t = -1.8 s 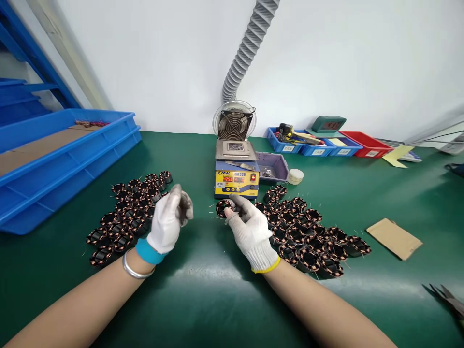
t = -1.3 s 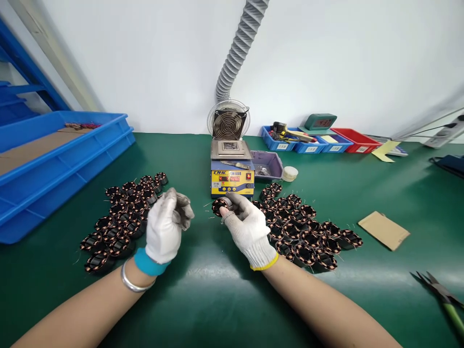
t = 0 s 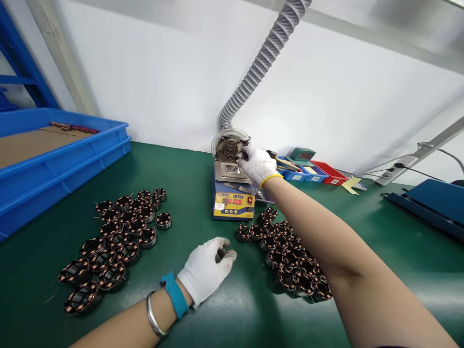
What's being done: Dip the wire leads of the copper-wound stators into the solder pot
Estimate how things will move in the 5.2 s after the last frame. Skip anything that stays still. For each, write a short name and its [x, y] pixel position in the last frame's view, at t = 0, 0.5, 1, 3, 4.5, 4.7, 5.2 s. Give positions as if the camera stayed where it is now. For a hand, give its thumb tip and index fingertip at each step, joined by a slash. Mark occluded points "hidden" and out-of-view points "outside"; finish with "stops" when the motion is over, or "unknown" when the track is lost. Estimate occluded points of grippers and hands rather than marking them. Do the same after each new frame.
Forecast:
copper-wound black stator: [242, 155] [211, 223] [234, 190] hidden [254, 246] stops
copper-wound black stator: [164, 220] [164, 220] [164, 220] [164, 220] [219, 241] [222, 240] [223, 238]
left hand: [231, 252]/[229, 245] [217, 237]/[205, 213] [230, 251]/[217, 218] [209, 233]/[201, 209] [209, 248]/[211, 246] [201, 240]/[200, 247] [199, 222]/[197, 236]
right hand: [238, 161]/[240, 154] [209, 228]/[212, 208] [232, 191]/[236, 184] unknown

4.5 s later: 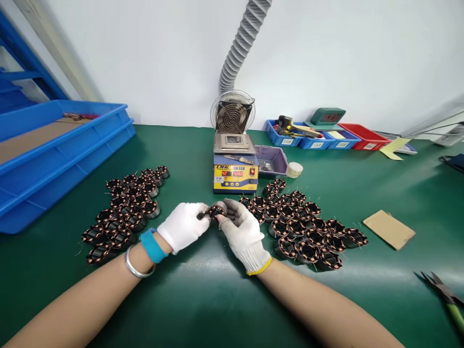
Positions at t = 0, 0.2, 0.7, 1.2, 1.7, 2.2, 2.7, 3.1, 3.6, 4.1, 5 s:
copper-wound black stator: [217, 211] [219, 210] [219, 208] [219, 209] [246, 132] [244, 117] [247, 114] [245, 118] [236, 136] [206, 191] [244, 131]
left hand: [207, 218]/[211, 216] [194, 209]/[195, 215] [190, 192]/[192, 206] [182, 187]/[182, 196] [223, 223]/[220, 206] [223, 223]/[221, 206] [224, 223]/[221, 205] [223, 223]/[221, 205] [222, 211]/[217, 194] [202, 201]/[200, 182] [220, 211]/[213, 188]
right hand: [217, 214]/[221, 201] [220, 212]/[223, 200] [221, 210]/[224, 199] [221, 210]/[224, 200] [244, 137]/[248, 126] [241, 132]/[243, 124] [243, 122]/[247, 117] [242, 131]/[246, 122] [232, 134]/[239, 130] [203, 184]/[208, 202] [241, 133]/[242, 130]

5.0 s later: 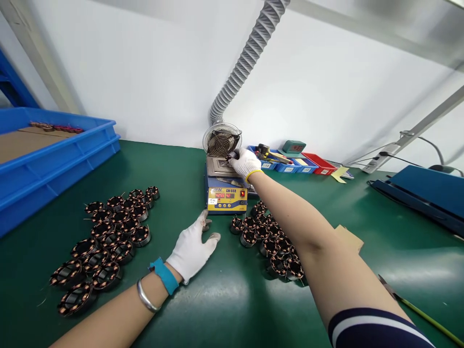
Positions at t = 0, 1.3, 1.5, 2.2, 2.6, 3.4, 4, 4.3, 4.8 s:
copper-wound black stator: [233, 157] [237, 247] [248, 266] hidden hidden hidden hidden hidden hidden
copper-wound black stator: [140, 236] [140, 236] [140, 236] [140, 236] [165, 234] [209, 231] [217, 235] [214, 238] [212, 234]
pile of copper-wound stators: [276, 246] [276, 246] [276, 246] [293, 247] [303, 247] stops
left hand: [214, 234]/[206, 210] [220, 245]/[210, 213] [227, 266]/[216, 215] unknown
right hand: [231, 158]/[231, 155] [240, 244]/[233, 244] [253, 259]/[252, 254] [233, 339]/[212, 310] [237, 260]/[234, 241] [224, 236]/[219, 229] [221, 237]/[217, 223] [226, 240]/[221, 236] [229, 230]/[227, 230]

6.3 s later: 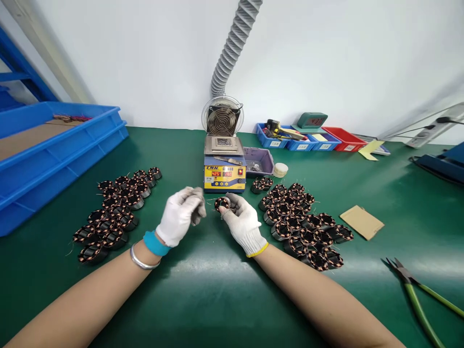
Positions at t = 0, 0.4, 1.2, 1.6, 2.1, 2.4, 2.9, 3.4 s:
copper-wound black stator: [222, 204] [228, 196] [235, 125] [236, 121] [212, 174] [206, 194] [238, 133] [237, 136]
left hand: [206, 194]/[201, 202] [199, 190]/[207, 197] [224, 206]/[223, 204] [225, 207]/[224, 204] [214, 200]/[205, 181] [208, 200]/[202, 181] [221, 210]/[212, 187] [221, 211]/[216, 190]
right hand: [220, 206]/[224, 195] [224, 194]/[229, 182] [237, 136]/[236, 129] [237, 131]/[239, 124] [207, 178]/[216, 161] [200, 193]/[202, 194] [233, 135]/[237, 129] [233, 139]/[237, 134]

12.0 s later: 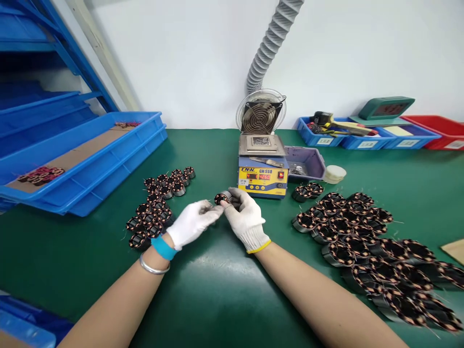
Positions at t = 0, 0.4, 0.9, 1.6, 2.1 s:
copper-wound black stator: [222, 199] [222, 201] [229, 190] [265, 117] [265, 114]
left hand: [217, 210]/[212, 215] [195, 194]/[195, 201] [196, 188]/[196, 196] [234, 214]/[232, 207] [233, 214]/[233, 207]
right hand: [222, 200]/[226, 189] [221, 203]/[226, 190] [230, 191]/[235, 178] [264, 132]/[264, 121] [264, 129]/[265, 118]

